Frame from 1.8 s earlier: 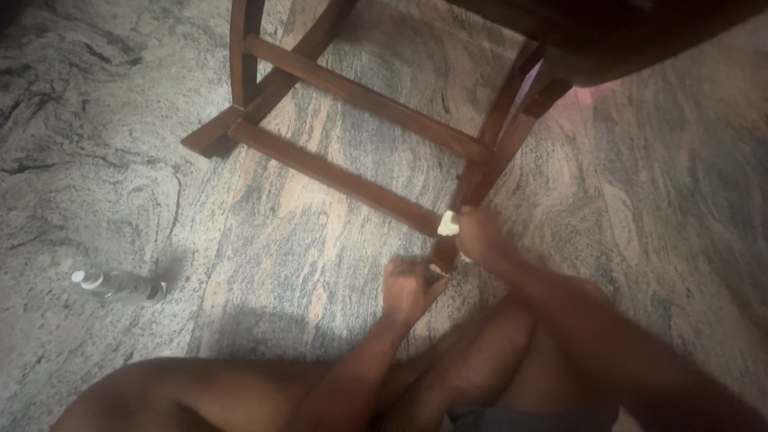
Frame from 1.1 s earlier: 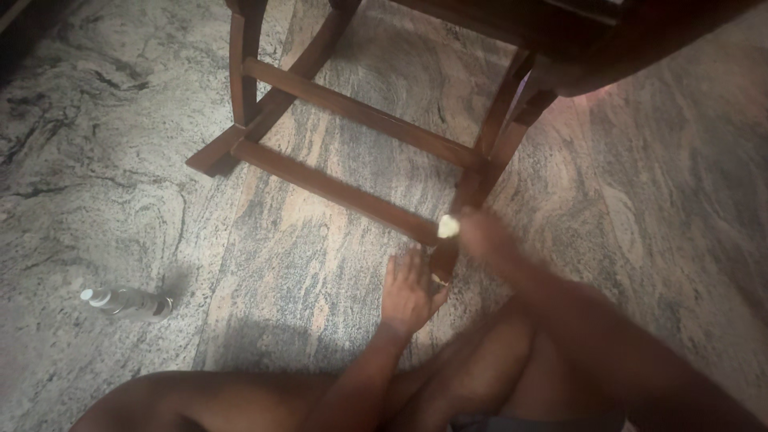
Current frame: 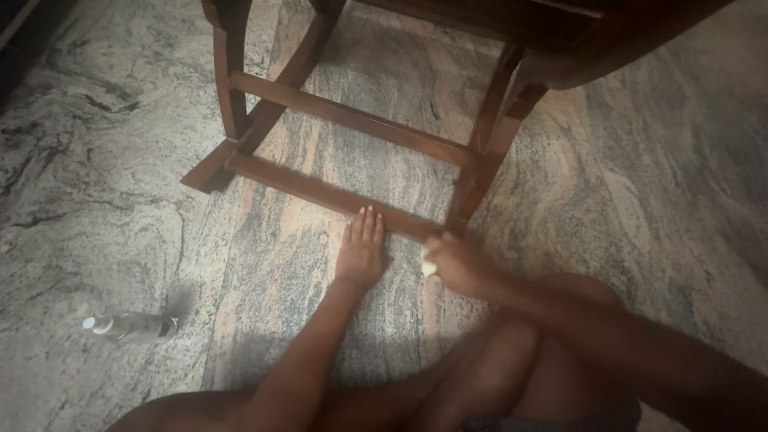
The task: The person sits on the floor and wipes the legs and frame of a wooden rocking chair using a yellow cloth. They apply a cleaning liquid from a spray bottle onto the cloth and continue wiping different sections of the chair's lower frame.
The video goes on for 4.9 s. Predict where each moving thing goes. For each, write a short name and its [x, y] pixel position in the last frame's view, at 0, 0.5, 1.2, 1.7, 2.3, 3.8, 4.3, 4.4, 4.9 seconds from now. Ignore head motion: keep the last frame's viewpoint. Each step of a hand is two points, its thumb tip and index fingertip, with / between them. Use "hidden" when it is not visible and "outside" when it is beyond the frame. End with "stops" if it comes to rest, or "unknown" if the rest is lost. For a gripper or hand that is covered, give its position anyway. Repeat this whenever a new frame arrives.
yellow cloth: [430, 260] [516, 130] [468, 233] [484, 140] [463, 208] [502, 162] [497, 142] [500, 148] [468, 183]
left hand: [394, 254]/[380, 214] [386, 254]/[378, 215] [467, 252]/[444, 225] [459, 250]/[441, 228] stops
right hand: [434, 270]/[430, 264] [535, 147]/[527, 125] [468, 225]/[466, 228] [497, 158]/[488, 135] [470, 201]/[457, 195] [509, 160]/[510, 148] [520, 161]/[516, 141] [517, 151]/[514, 124] [478, 179]/[471, 165]

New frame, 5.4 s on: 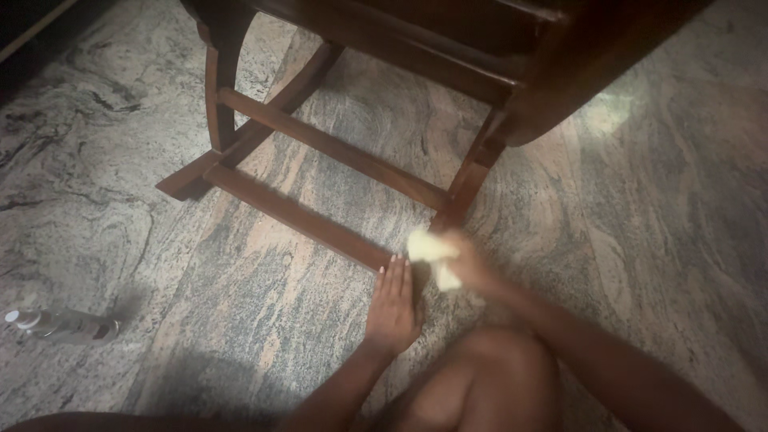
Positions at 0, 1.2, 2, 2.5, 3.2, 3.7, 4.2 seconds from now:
yellow cloth: [432, 252] [447, 210] [445, 212] [422, 262] [453, 185] [424, 265] [458, 178]
right hand: [440, 252]/[434, 234] [459, 221]/[434, 198] [460, 233]/[449, 203] [439, 274]/[421, 256] [456, 207]/[452, 175] [437, 273]/[421, 259] [474, 187]/[460, 165]

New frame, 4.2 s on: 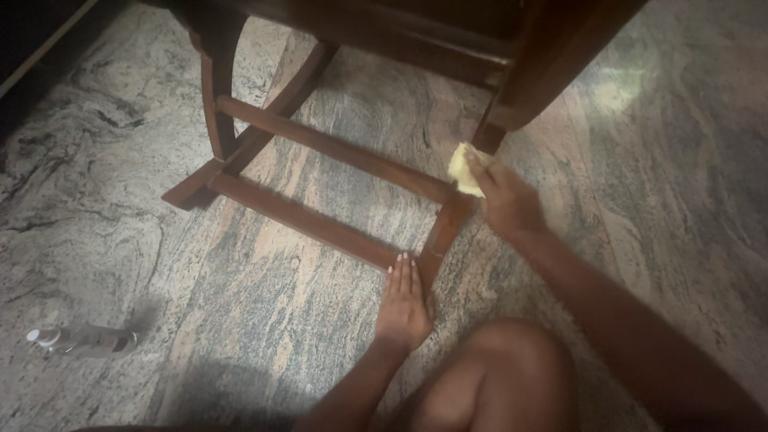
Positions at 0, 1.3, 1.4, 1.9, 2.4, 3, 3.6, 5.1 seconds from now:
yellow cloth: [467, 169] [452, 185] [450, 200] [437, 266] [444, 198] [453, 174] [489, 155] [243, 304]
wooden rocking chair: [386, 50] [386, 50] [386, 50] [386, 50] [386, 50] [380, 39] [327, 46] [273, 87]
left hand: [430, 289]/[411, 258] [426, 294]/[410, 258] [429, 293]/[411, 258] [428, 296]/[415, 262] [438, 297]/[410, 251] [247, 200]/[231, 182] [221, 210]/[214, 223] [253, 323]/[234, 325]
right hand: [485, 178]/[469, 155] [472, 196]/[453, 165] [471, 213]/[452, 185] [464, 264]/[434, 252] [456, 217]/[443, 182] [467, 188]/[461, 155] [503, 171]/[501, 140] [260, 311]/[247, 295]

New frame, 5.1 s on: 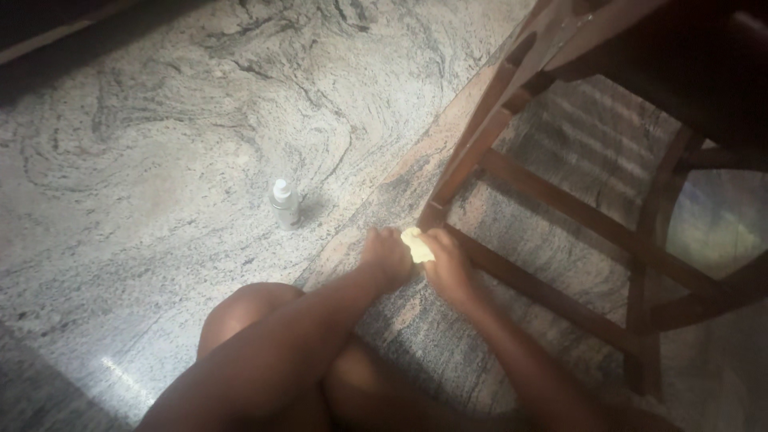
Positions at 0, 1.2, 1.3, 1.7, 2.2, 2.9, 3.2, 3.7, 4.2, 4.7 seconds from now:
yellow cloth: [416, 245] [455, 202] [433, 211] [426, 263] [434, 208] [443, 203] [427, 229] [445, 207] [432, 255] [420, 220]
left hand: [420, 267]/[395, 256] [419, 274]/[398, 249] [424, 275]/[398, 240] [420, 275]/[404, 244] [429, 278]/[400, 237] [424, 278]/[401, 225] [425, 273]/[402, 226] [423, 272]/[406, 220] [429, 271]/[411, 216] [419, 275]/[402, 199]
right hand: [429, 261]/[422, 239] [461, 222]/[461, 201] [448, 223]/[440, 202] [440, 273]/[428, 265] [448, 221]/[442, 201] [457, 224]/[451, 205] [447, 246]/[431, 222] [455, 225]/[448, 207] [444, 261]/[432, 257] [426, 206]/[428, 203]

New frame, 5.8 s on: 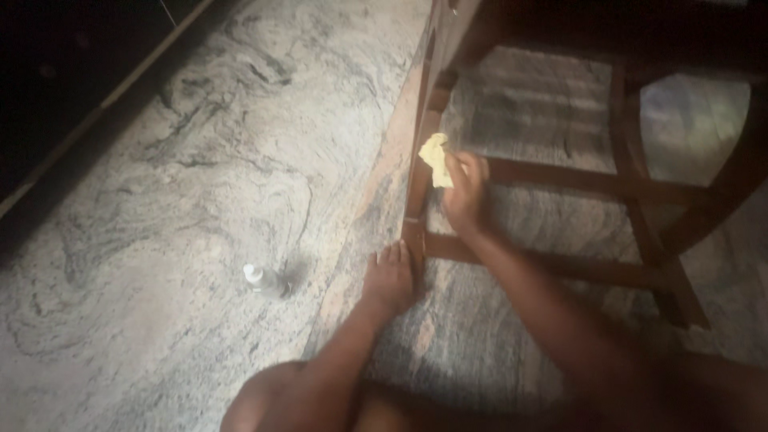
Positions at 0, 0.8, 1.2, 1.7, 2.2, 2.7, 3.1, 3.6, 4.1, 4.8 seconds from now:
yellow cloth: [436, 158] [403, 228] [423, 133] [406, 234] [431, 119] [431, 129] [424, 140] [416, 172] [404, 237] [432, 162]
left hand: [431, 289]/[399, 238] [437, 279]/[398, 244] [433, 278]/[394, 243] [428, 282]/[396, 253] [428, 284]/[393, 255] [429, 289]/[396, 272] [428, 286]/[395, 272] [427, 284]/[394, 276] [422, 282]/[399, 283] [428, 287]/[393, 276]
right hand: [458, 178]/[446, 155] [418, 228]/[410, 225] [452, 138]/[427, 118] [411, 231]/[404, 223] [454, 136]/[433, 113] [444, 128]/[442, 136] [450, 155]/[429, 132] [439, 178]/[419, 161] [419, 241]/[408, 233] [438, 165]/[439, 156]

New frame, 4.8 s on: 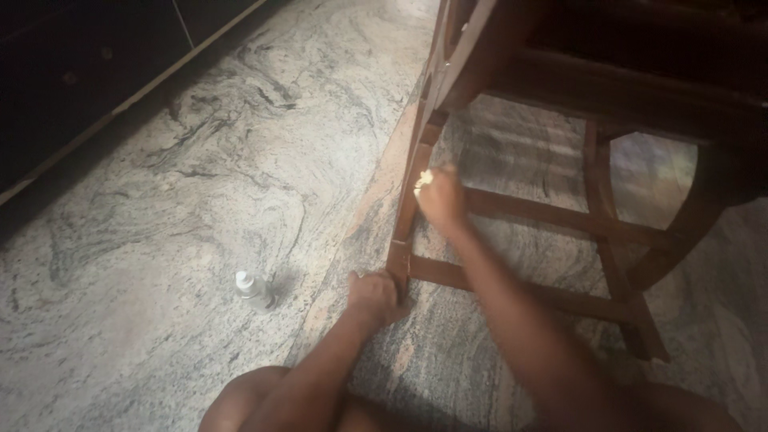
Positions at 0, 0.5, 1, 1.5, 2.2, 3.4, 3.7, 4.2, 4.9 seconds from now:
yellow cloth: [424, 181] [557, 211] [618, 227] [422, 202] [679, 241] [616, 224] [623, 229] [443, 182] [612, 222]
left hand: [416, 298]/[382, 288] [415, 297]/[376, 285] [411, 296]/[380, 259] [418, 296]/[383, 255] [414, 298]/[390, 253] [434, 209]/[444, 175] [435, 211]/[448, 172] [412, 207]/[418, 169] [412, 214]/[422, 174]
right hand: [429, 184]/[430, 175] [562, 217]/[570, 199] [621, 225]/[633, 222] [429, 218]/[431, 195] [657, 248]/[686, 250] [619, 240]/[619, 222] [626, 231]/[637, 222] [442, 191]/[449, 173] [611, 224]/[613, 212]

